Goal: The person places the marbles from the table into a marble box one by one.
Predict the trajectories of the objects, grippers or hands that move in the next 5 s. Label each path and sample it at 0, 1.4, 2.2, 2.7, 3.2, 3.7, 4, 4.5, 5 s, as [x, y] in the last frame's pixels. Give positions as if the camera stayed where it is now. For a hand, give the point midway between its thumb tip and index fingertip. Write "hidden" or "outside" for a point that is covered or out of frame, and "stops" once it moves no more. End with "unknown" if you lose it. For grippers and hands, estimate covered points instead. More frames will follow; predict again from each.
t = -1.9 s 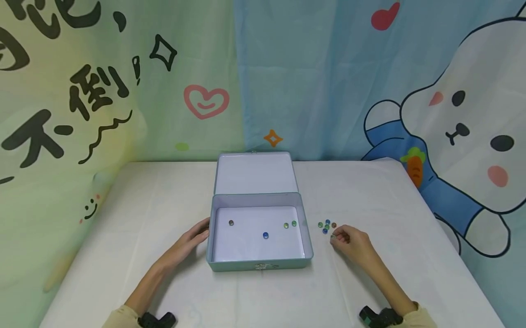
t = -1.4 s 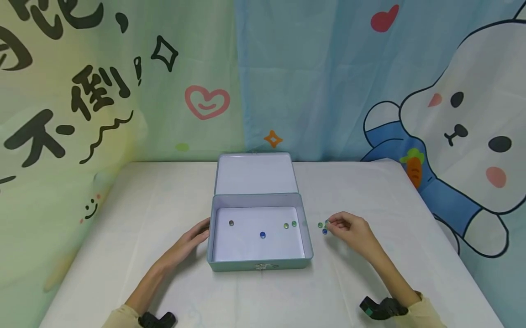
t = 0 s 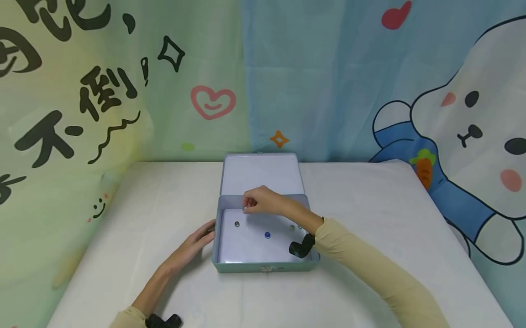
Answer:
clear pale green marble: [245, 210] [251, 224] [263, 226] stops
right hand: [252, 210] [254, 217] [327, 195] [350, 229] [347, 234] [345, 234] [346, 236] [345, 237] [350, 231]

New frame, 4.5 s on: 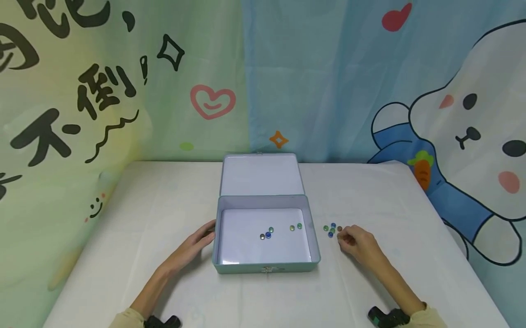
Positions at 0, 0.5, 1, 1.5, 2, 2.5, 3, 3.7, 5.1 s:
yellow marble: hidden [342, 232] [332, 212] [292, 197] [254, 198] [238, 215] [239, 226] stops
right hand: [344, 237] [349, 232] [337, 212] [297, 197] [261, 199] [246, 215] [246, 224] [245, 224] [345, 233]

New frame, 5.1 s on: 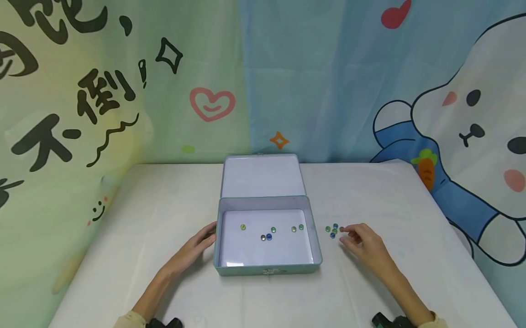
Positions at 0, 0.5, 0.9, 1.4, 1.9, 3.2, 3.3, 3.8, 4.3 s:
reddish brown marble: [341, 229] [342, 228] [341, 228] [340, 227] [340, 227] [320, 203] [312, 200] [263, 202] [253, 220]
right hand: [347, 233] [348, 229] [345, 228] [344, 228] [344, 227] [324, 203] [315, 200] [269, 204] [260, 219]

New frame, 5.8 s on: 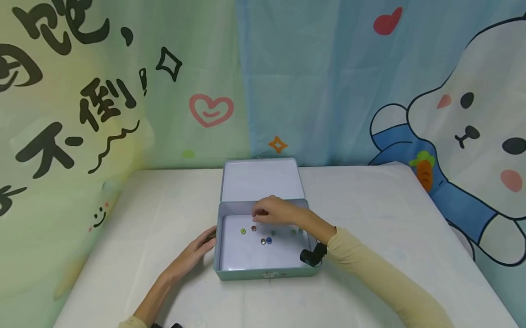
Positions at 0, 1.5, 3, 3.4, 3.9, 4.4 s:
blue marble: hidden [332, 238] [333, 237] [336, 224] [309, 205] [255, 213]
right hand: [261, 218] [338, 237] [339, 236] [341, 226] [314, 205] [263, 214]

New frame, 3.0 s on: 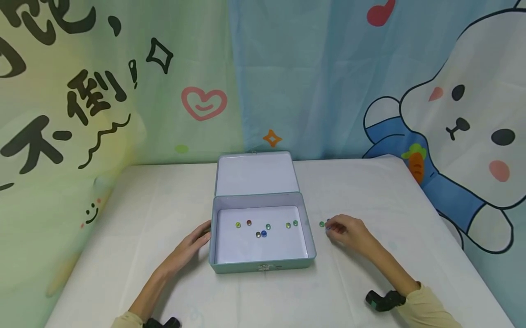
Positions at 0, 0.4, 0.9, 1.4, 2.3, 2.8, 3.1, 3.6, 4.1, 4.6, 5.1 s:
blue marble: [327, 230] [330, 217] [302, 199] [246, 207] [234, 221] [235, 221] [235, 221] [236, 219] [248, 227] stops
right hand: [333, 229] [335, 218] [308, 199] [257, 208] [245, 222] [245, 222] [244, 220] [242, 219] [270, 200] [336, 213] [337, 219]

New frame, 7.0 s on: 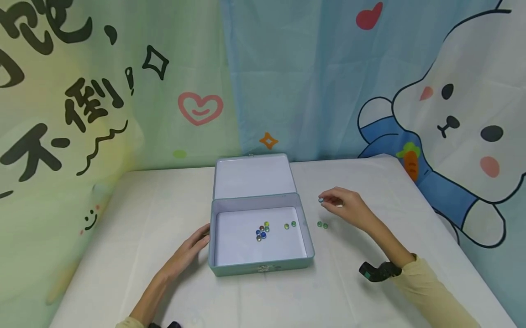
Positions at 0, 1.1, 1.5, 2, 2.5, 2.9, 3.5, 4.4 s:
blue marble: [321, 200] [251, 190] [235, 198] [231, 218] [231, 228] stops
right hand: [326, 201] [259, 192] [243, 200] [239, 218] [239, 229] [240, 230] [242, 224] [326, 218]

